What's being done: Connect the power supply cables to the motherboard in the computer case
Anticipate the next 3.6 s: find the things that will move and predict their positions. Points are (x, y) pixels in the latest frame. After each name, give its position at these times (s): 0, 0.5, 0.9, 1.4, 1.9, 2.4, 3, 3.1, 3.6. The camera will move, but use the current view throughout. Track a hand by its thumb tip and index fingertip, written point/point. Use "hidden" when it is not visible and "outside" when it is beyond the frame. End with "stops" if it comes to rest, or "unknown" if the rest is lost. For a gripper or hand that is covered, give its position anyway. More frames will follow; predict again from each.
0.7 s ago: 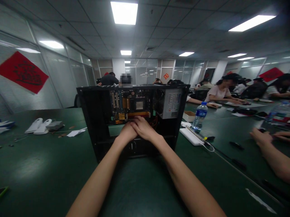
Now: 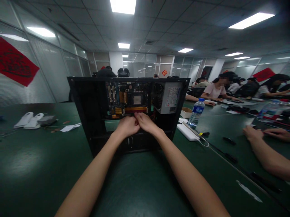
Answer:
multicolored power supply cable bundle: (152, 117) (146, 120) (146, 120) (144, 123) (145, 121) (142, 123) stops
left hand: (139, 124)/(138, 126) (133, 113)/(131, 121) (138, 121)/(136, 125) (141, 119)/(142, 113) (132, 127)/(135, 129) (136, 118)/(135, 113) (139, 121)/(143, 109) (138, 122)/(143, 107) (138, 125)/(142, 105)
right hand: (134, 114)/(135, 121) (135, 131)/(134, 134) (132, 131)/(130, 131) (140, 102)/(135, 116) (140, 103)/(140, 107) (137, 111)/(136, 112) (137, 113)/(134, 107) (137, 113)/(133, 108) (133, 114)/(127, 107)

